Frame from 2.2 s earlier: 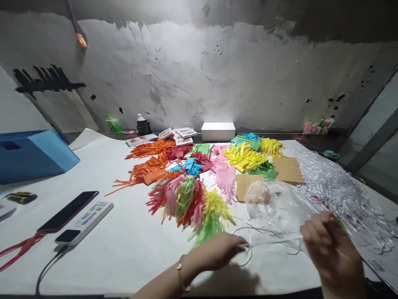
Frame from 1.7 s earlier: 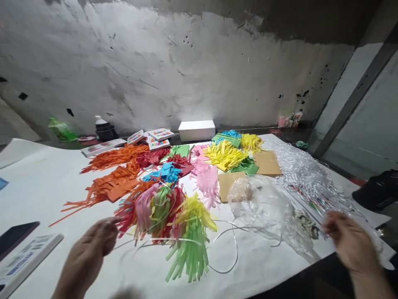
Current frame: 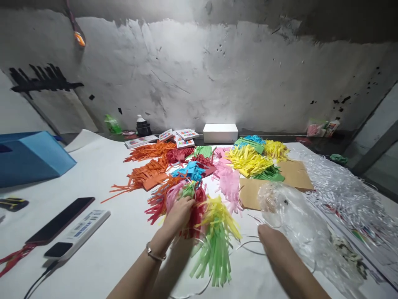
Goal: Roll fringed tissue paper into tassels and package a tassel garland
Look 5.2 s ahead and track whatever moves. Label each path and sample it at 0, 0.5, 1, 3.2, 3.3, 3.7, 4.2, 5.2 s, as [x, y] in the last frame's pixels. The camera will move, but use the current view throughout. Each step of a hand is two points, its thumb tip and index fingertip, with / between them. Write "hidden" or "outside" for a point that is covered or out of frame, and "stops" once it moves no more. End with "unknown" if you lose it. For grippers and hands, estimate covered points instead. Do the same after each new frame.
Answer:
multicolored tassel garland with white ribbon: [198, 220] [202, 225] [205, 228] [232, 241] [234, 236] [225, 245] [223, 246] [215, 240]
left hand: [194, 207]/[197, 210] [173, 220]/[175, 218] [184, 201]/[187, 202] [193, 191]/[195, 198] [185, 188]/[186, 198] [188, 239]/[180, 250] [178, 235]/[180, 241] [171, 199]/[179, 204]
right hand: [263, 235]/[260, 242] [288, 258]/[283, 257] [278, 230]/[274, 235] unknown

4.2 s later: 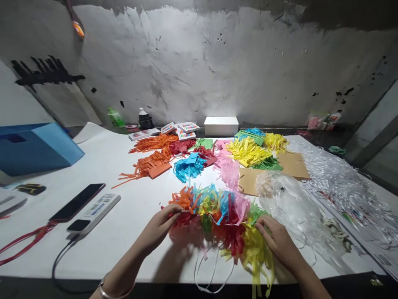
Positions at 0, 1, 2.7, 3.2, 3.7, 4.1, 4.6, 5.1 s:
multicolored tassel garland with white ribbon: [223, 221] [215, 215] [222, 247] [168, 238] [189, 279] [203, 296] [207, 290] outside
left hand: [183, 211]/[184, 217] [176, 180]/[183, 186] [228, 232]/[227, 239] [170, 199]/[171, 203] [227, 261]/[218, 263] outside outside outside/[236, 263]
right hand: [257, 224]/[258, 234] [257, 175]/[254, 178] [282, 244]/[286, 263] unknown

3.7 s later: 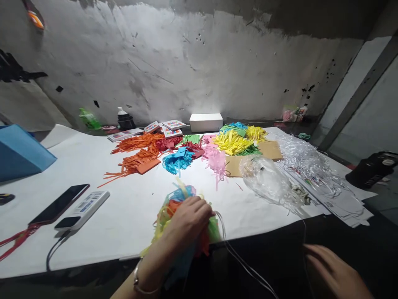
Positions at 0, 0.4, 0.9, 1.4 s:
multicolored tassel garland with white ribbon: [185, 228] [197, 235] [200, 232] [219, 243]
left hand: [214, 211]/[208, 218] [221, 240]/[218, 246] [222, 238]/[222, 247] [232, 288]/[222, 217]

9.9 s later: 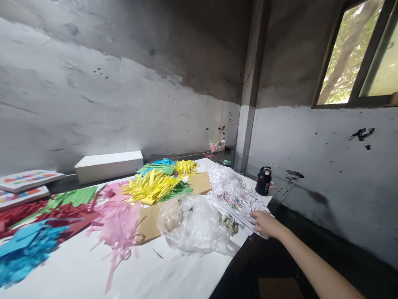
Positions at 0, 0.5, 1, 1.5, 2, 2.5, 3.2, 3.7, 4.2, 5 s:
flat white tassel bunting packaging box: [249, 216] [257, 198] outside outside outside outside outside outside outside outside
right hand: [249, 226]/[249, 219] [288, 183]/[285, 189] outside outside/[218, 293] outside outside outside outside outside outside

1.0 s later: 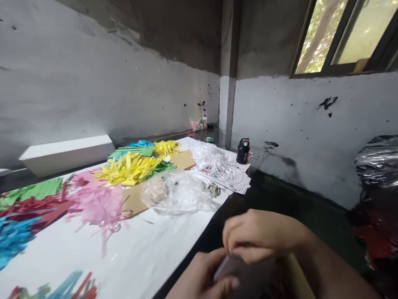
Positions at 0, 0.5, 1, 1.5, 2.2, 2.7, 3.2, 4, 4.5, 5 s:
flat white tassel bunting packaging box: [246, 276] [182, 277] [194, 275] [198, 271] [208, 275] [204, 272] [170, 269] [183, 281] [189, 274] outside
left hand: [228, 274]/[228, 259] [179, 253]/[185, 249] [186, 247]/[189, 247] [193, 253]/[200, 252] [205, 265]/[210, 257] [192, 250]/[198, 242] [147, 281]/[160, 264] [159, 279]/[169, 269] [164, 261]/[171, 249] outside
right hand: [240, 249]/[237, 261] [203, 246]/[197, 235] [252, 238]/[250, 238] [216, 253]/[212, 241] [224, 252]/[221, 257] [249, 270]/[247, 267] outside/[163, 296] [233, 232]/[229, 235] unknown

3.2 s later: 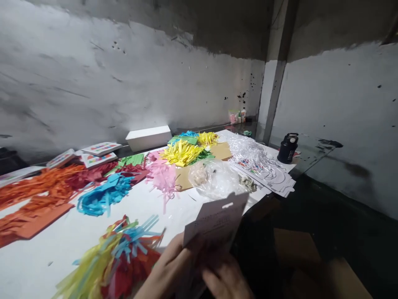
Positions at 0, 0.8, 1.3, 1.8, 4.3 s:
flat white tassel bunting packaging box: [211, 241] [220, 256] [226, 252] [188, 271] [219, 272]
left hand: [195, 242]/[203, 233] [202, 245]/[209, 240] [206, 232]/[211, 224] [158, 281]/[173, 259] [193, 293]/[204, 274]
right hand: [209, 281]/[205, 260] [273, 232]/[267, 233] unknown

